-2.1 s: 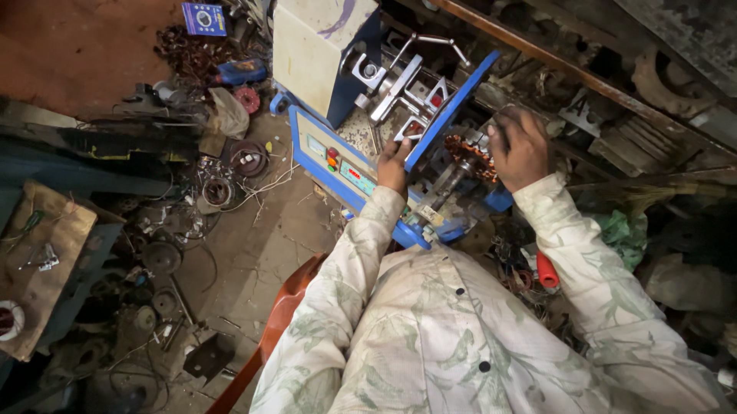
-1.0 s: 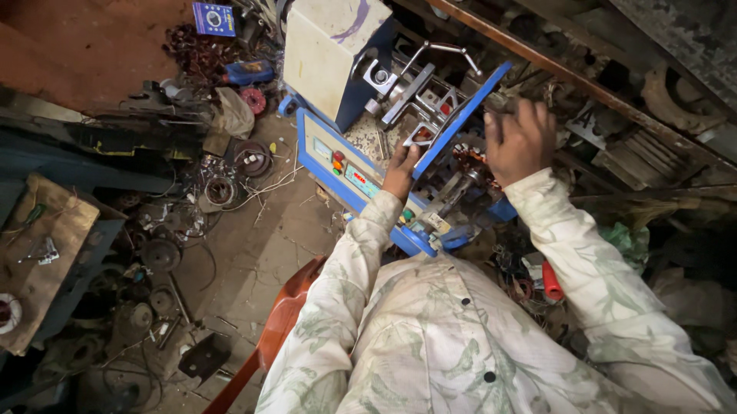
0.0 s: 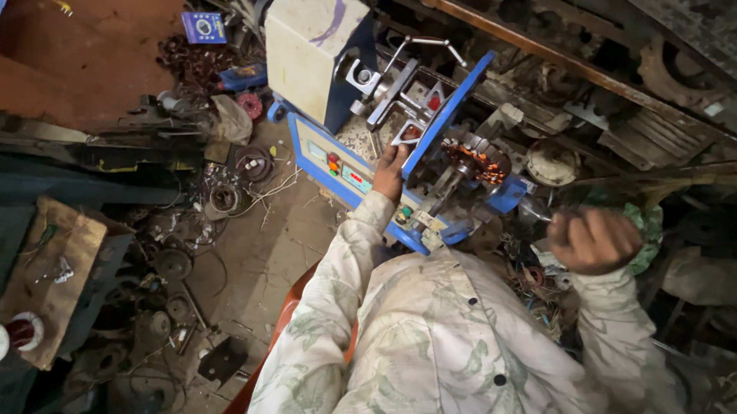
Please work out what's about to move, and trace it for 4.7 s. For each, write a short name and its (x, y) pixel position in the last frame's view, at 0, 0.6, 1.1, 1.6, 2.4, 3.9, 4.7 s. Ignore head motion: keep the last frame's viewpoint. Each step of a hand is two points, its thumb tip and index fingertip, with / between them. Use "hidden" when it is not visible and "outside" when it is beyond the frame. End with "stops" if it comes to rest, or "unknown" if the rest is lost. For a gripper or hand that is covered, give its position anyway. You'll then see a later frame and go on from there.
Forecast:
red-handled metal lever: (558, 224) (586, 188) (596, 168) (602, 167) (602, 167) (583, 176) (579, 179)
bent metal winding arm: (419, 40) (419, 40) (419, 40) (419, 40) (419, 40) (433, 39) (346, 115)
left hand: (402, 147)/(410, 138) (405, 144)/(412, 134) (407, 143)/(415, 134) (411, 149)/(415, 137) (410, 149)/(418, 142) (431, 34)/(414, 11) (341, 102)/(348, 95)
right hand: (559, 210)/(578, 228) (607, 143)/(616, 165) (623, 112)/(626, 130) (503, 145)/(491, 140) (490, 144)/(475, 132) (585, 118)/(593, 131) (583, 120)/(590, 131)

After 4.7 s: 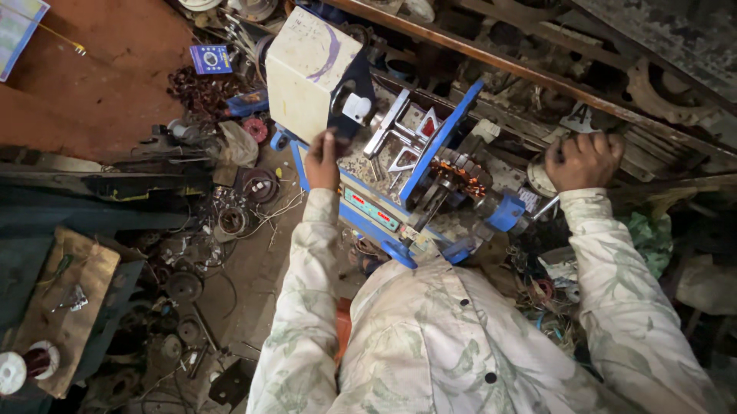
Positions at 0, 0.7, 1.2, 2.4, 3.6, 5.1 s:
red-handled metal lever: (558, 199) (557, 199) (559, 198) (558, 199) (526, 210) (522, 220)
bent metal winding arm: (339, 140) (414, 70) (359, 99) (367, 171) (357, 190) (346, 158)
left hand: (329, 132)/(336, 125) (402, 75)/(385, 56) (348, 97)/(363, 89) (367, 187)/(379, 182) (384, 100)/(377, 102) (337, 167)/(346, 150)
right hand: (560, 141)/(568, 152) (563, 143)/(571, 154) (566, 145)/(573, 153) (561, 142)/(571, 156) (546, 163)/(549, 173) (544, 157)/(548, 156)

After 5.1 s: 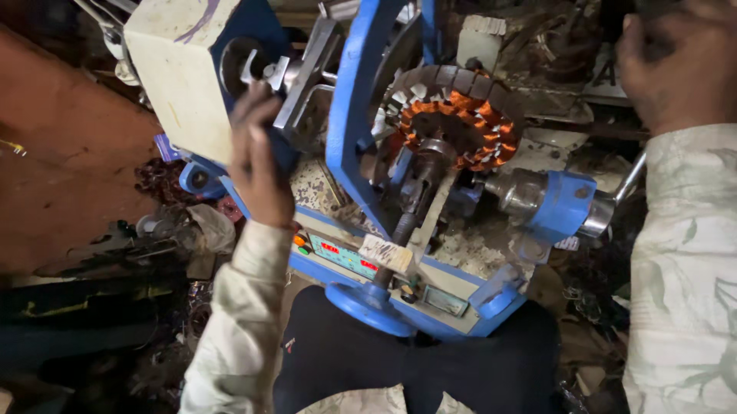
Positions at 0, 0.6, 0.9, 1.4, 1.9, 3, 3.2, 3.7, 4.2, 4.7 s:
red-handled metal lever: (639, 168) (708, 17) (699, 22) (707, 18) (703, 19) (712, 18) (712, 16) (710, 15) (705, 20) (701, 25)
bent metal winding arm: (288, 121) outside outside outside outside outside outside outside (273, 10) (270, 126)
left hand: (264, 127)/(281, 102) (344, 149)/(333, 113) (381, 125)/(367, 74) (377, 129)/(363, 87) (368, 124)/(353, 81) (379, 118)/(356, 77) (374, 117)/(354, 76) (384, 119)/(362, 72) (241, 16)/outside (232, 83)/(265, 109)
right hand: (645, 47)/(650, 47) (645, 71)/(652, 70) (638, 72)/(646, 73) (640, 70)/(643, 72) (638, 72)/(641, 73) (642, 68)/(646, 74) (642, 68)/(650, 73) (640, 60)/(649, 68) (636, 65)/(643, 69) (638, 68)/(647, 74)

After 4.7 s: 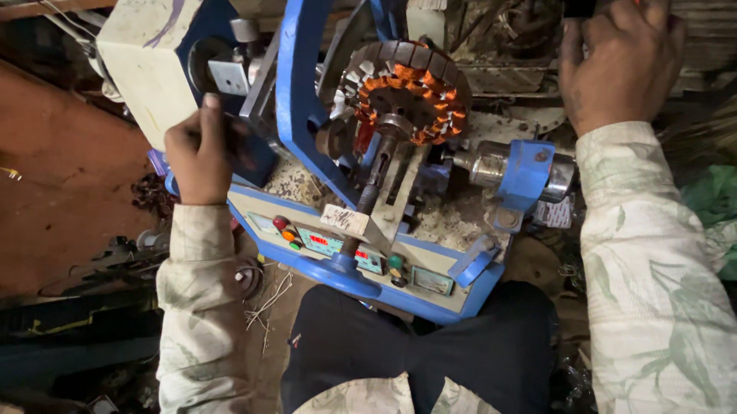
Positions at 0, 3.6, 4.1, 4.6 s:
red-handled metal lever: (637, 3) (607, 13) stops
bent metal winding arm: (236, 132) hidden hidden outside
left hand: (190, 93)/(228, 116) (323, 252)/(307, 222) stops

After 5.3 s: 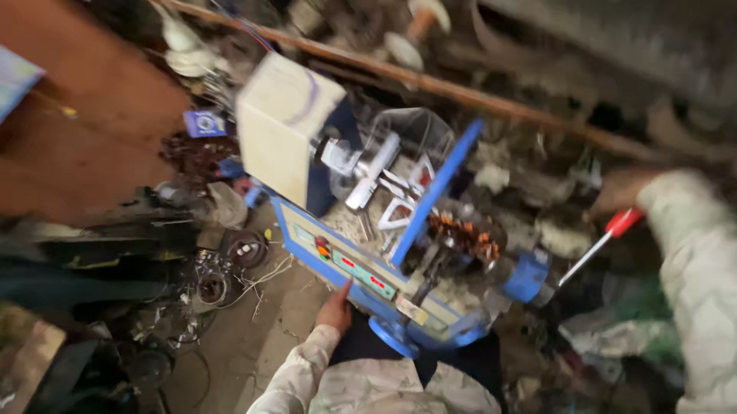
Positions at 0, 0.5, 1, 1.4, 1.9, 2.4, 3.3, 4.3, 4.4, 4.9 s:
blue handwheel: (393, 337) (393, 337) (498, 285) (445, 290) (473, 267) (497, 279) (494, 288) (475, 290) (472, 288) (478, 294)
left hand: (347, 302)/(351, 275) (386, 359)/(373, 351) (525, 283)/(477, 235) (485, 298)/(440, 273) (503, 283)/(471, 245) (510, 270)/(468, 252) (509, 273)/(469, 260) (500, 280)/(462, 270) (500, 282)/(460, 273) (493, 287)/(471, 280)
right hand: (593, 220)/(610, 210) (444, 151)/(456, 138) (374, 152)/(381, 136) (631, 161)/(661, 147) (693, 202)/(721, 197) (697, 150)/(717, 154) (719, 140)/(731, 147) (732, 148)/outside (734, 149)/(735, 151) (733, 152)/(736, 157)

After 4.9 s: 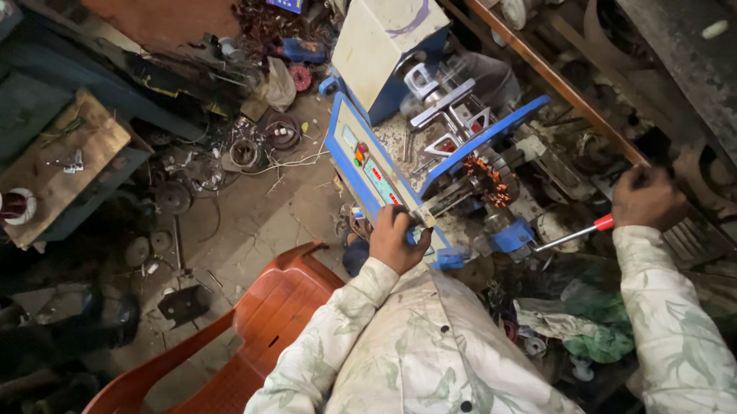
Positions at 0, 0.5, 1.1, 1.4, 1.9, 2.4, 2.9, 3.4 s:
left hand: (427, 231)/(413, 223) (428, 228)/(406, 215) (430, 230)/(405, 218) (430, 238)/(407, 220) (433, 250)/(416, 224) stops

